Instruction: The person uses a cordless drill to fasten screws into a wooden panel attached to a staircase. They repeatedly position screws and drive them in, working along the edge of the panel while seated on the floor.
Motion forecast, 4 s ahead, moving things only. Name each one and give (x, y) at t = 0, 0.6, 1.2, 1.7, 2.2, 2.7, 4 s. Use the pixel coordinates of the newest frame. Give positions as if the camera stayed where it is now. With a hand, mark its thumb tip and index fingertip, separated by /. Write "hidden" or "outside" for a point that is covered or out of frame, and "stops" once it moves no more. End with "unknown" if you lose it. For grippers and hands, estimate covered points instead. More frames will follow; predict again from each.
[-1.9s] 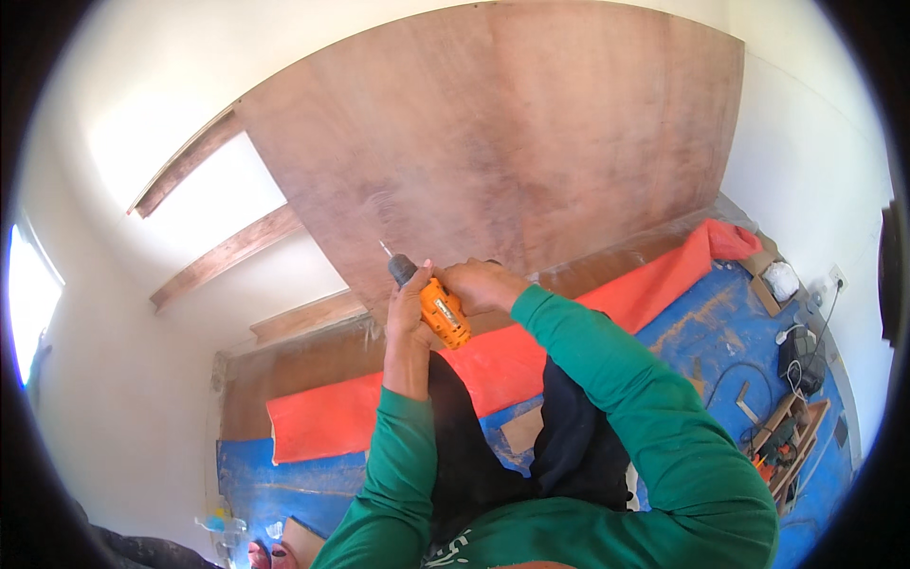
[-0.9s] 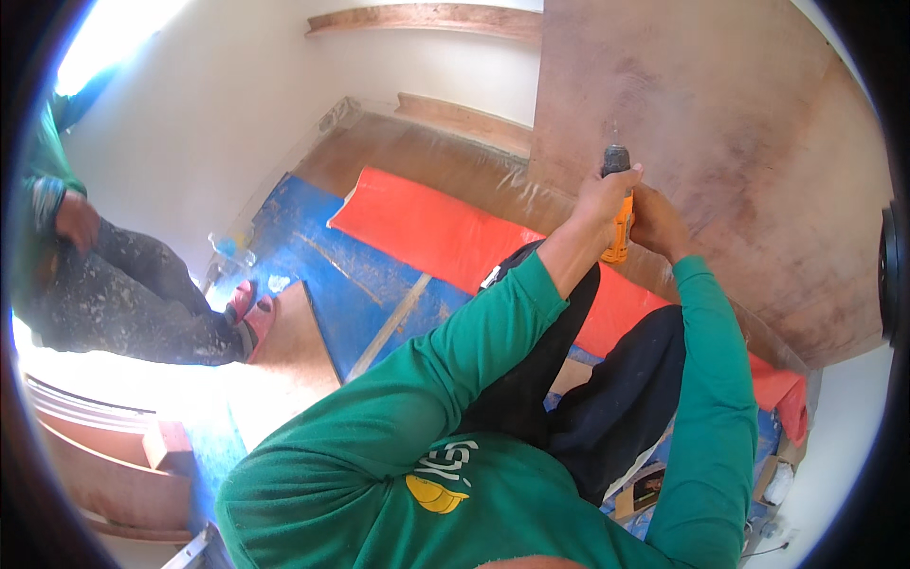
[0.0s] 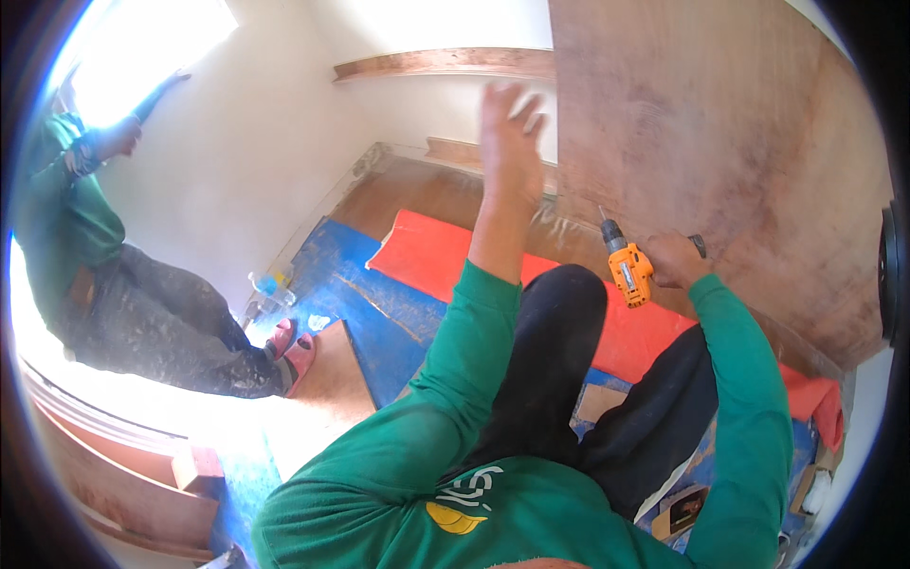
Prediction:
orange-yellow cordless drill: (630, 270) (695, 292) (671, 393) (660, 426) (660, 426) (660, 426) hidden
left hand: (504, 99)/(500, 91) (570, 311)/(585, 273) (621, 283)/(624, 263) (637, 286)/(639, 268) (626, 279)/(631, 262) (642, 298)/(647, 276) (722, 317)/(724, 300)
right hand: (656, 266)/(648, 253) (706, 316)/(711, 294) (653, 402)/(657, 403) (666, 530)/(664, 531) (665, 518)/(662, 517) (666, 517)/(665, 517) (753, 431)/(753, 431)

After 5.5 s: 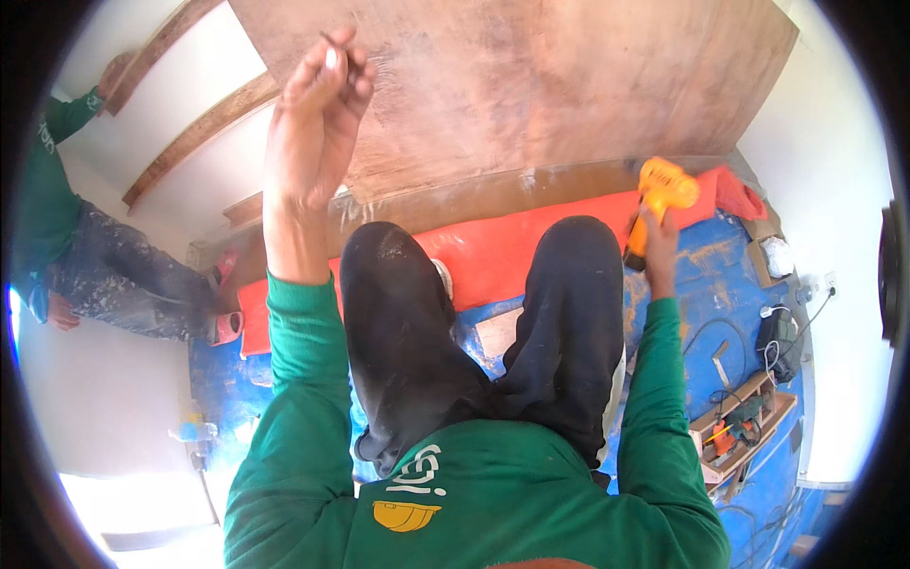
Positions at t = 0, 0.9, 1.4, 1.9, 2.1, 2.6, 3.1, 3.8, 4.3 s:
orange-yellow cordless drill: (663, 192) (594, 81) (563, 88) (562, 85) (551, 98) (561, 97) (551, 91) stops
dark screw: (328, 38) (529, 45) (511, 34) (502, 34) (501, 45) (523, 45) stops
left hand: (333, 58)/(351, 38) (517, 31)/(525, 34) (504, 29)/(509, 30) (495, 31)/(502, 29) (493, 40)/(503, 40) (520, 48)/(531, 51) stops
right hand: (642, 210)/(639, 204) (564, 99)/(568, 89) (542, 104)/(546, 94) (533, 104)/(536, 98) (529, 114)/(535, 107) (537, 113)/(543, 106) (528, 103)/(535, 96) stops

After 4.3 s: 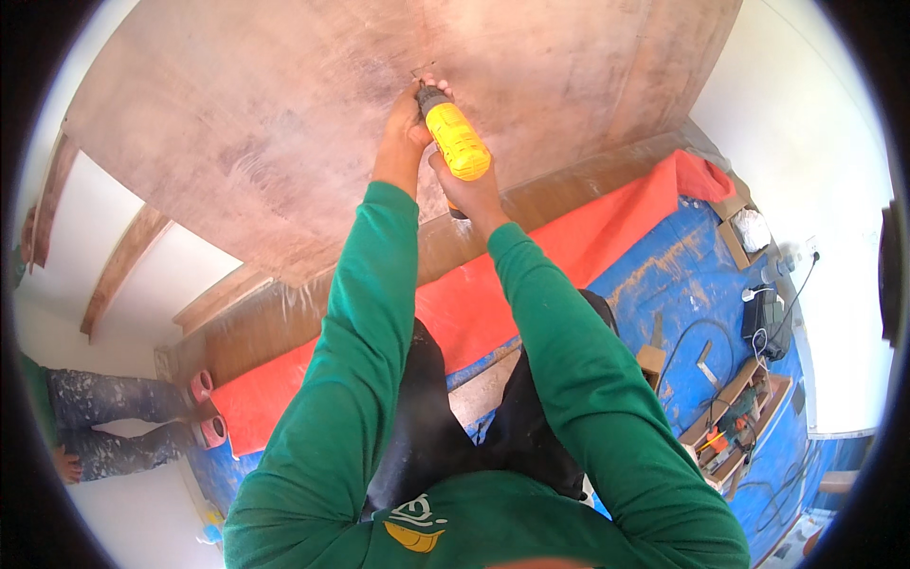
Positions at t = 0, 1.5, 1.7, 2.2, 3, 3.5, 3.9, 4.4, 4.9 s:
left hand: (414, 78)/(429, 79) (450, 90)/(456, 106) (450, 89)/(455, 105) (450, 89)/(454, 105) (448, 89)/(451, 105) (489, 122)/(472, 140) (494, 132)/(472, 141) (484, 130)/(474, 143) (485, 122)/(477, 137)

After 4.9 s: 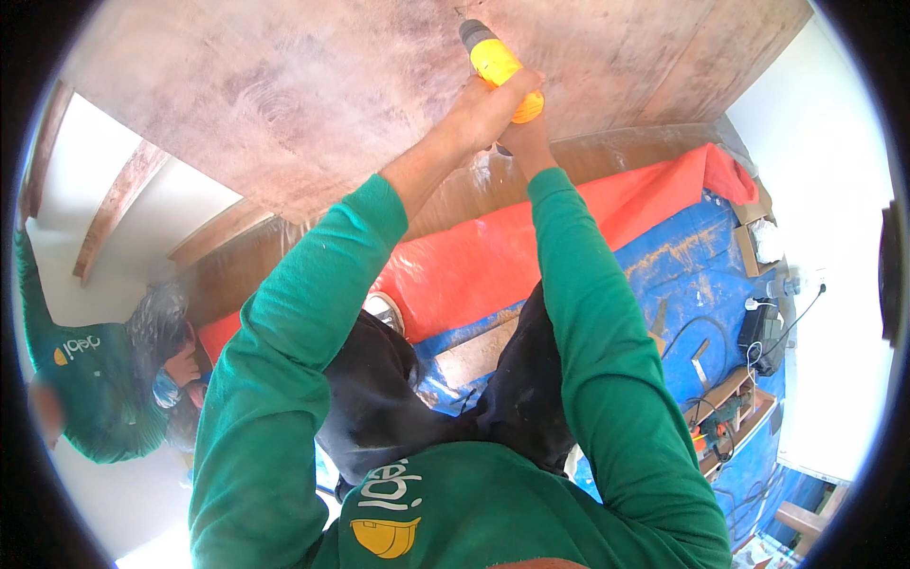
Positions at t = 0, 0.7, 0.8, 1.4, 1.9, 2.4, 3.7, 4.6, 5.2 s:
orange-yellow cordless drill: (499, 68) (493, 56) (491, 52) (500, 110) (573, 119) (439, 216) (288, 347) (261, 295) (267, 291)
left hand: (539, 75)/(521, 88) (526, 61)/(519, 76) (526, 57)/(519, 73) (528, 134)/(510, 139) (462, 108)/(450, 119) (346, 95)/(395, 122) (322, 316)/(316, 287) (286, 274)/(290, 271) (293, 275)/(291, 264)
right hand: (474, 101)/(486, 79) (470, 93)/(488, 65) (470, 91)/(487, 66) (508, 121)/(515, 102) (577, 142)/(577, 94) (478, 194)/(441, 143) (486, 377)/(488, 376) (487, 389)/(491, 394) (492, 444)/(487, 450)

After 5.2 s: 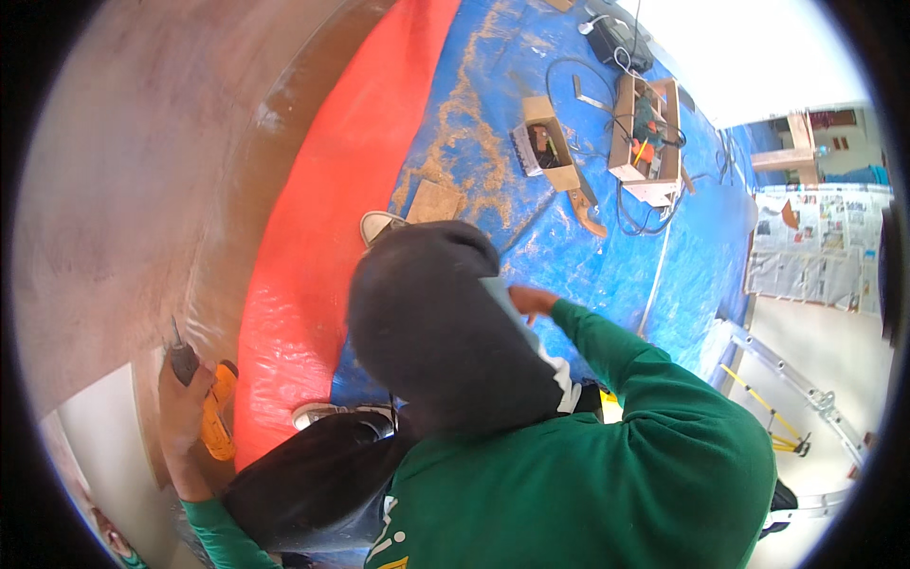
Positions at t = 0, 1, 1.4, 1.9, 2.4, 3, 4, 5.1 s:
orange-yellow cordless drill: (212, 405) (328, 447) (334, 442) (323, 473) (307, 486) (312, 470) (257, 514) (204, 530)
left hand: (210, 364)/(200, 360) (314, 393)/(303, 395) (313, 391)/(300, 390) (278, 454)/(268, 437) (250, 470)/(236, 447) (260, 448)/(247, 433) (189, 509)/(151, 463) (148, 542)/(129, 510)
right hand: (500, 299)/(501, 309) (535, 143)/(535, 142) (543, 128)/(545, 129) (517, 111)/(517, 99) (556, 131)/(552, 132) (527, 138)/(524, 131) (232, 108)/(222, 96) (202, 499)/(161, 503)

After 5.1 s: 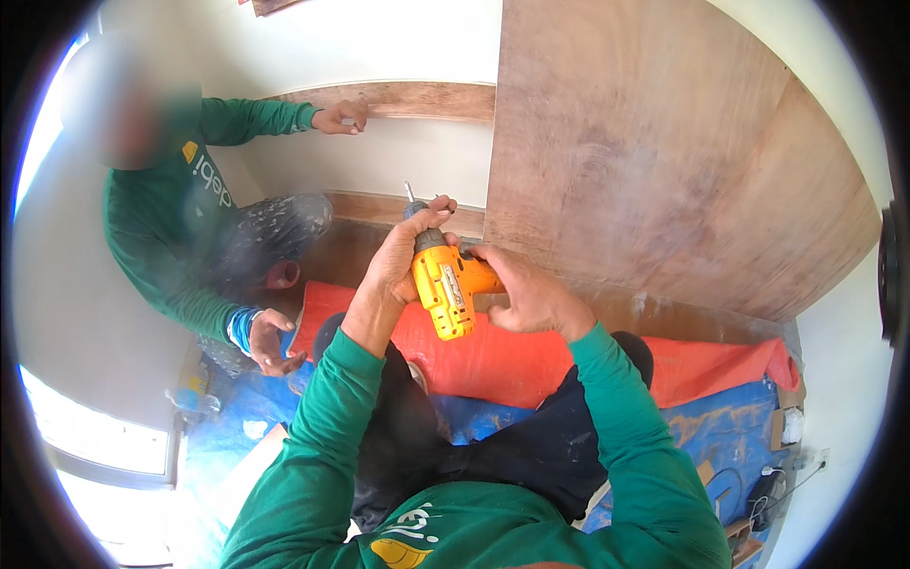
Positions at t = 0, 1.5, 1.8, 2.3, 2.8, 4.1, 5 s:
orange-yellow cordless drill: (445, 284) (514, 234) (508, 238) (509, 237) (500, 229) (500, 216) (500, 214)
dark screw: (446, 211) (468, 146) (478, 154) (481, 152) (505, 156) (506, 151) (508, 149)
left hand: (443, 214)/(448, 201) (468, 148)/(472, 147) (475, 149)/(479, 151) (478, 150)/(485, 150) (500, 158)/(511, 163) (508, 153)/(514, 167) (505, 152)/(518, 162)
right hand: (485, 299)/(477, 253) (521, 244)/(533, 221) (515, 249)/(528, 228) (513, 249)/(528, 227) (510, 247)/(526, 230) (503, 235)/(521, 223) (504, 231)/(522, 220)

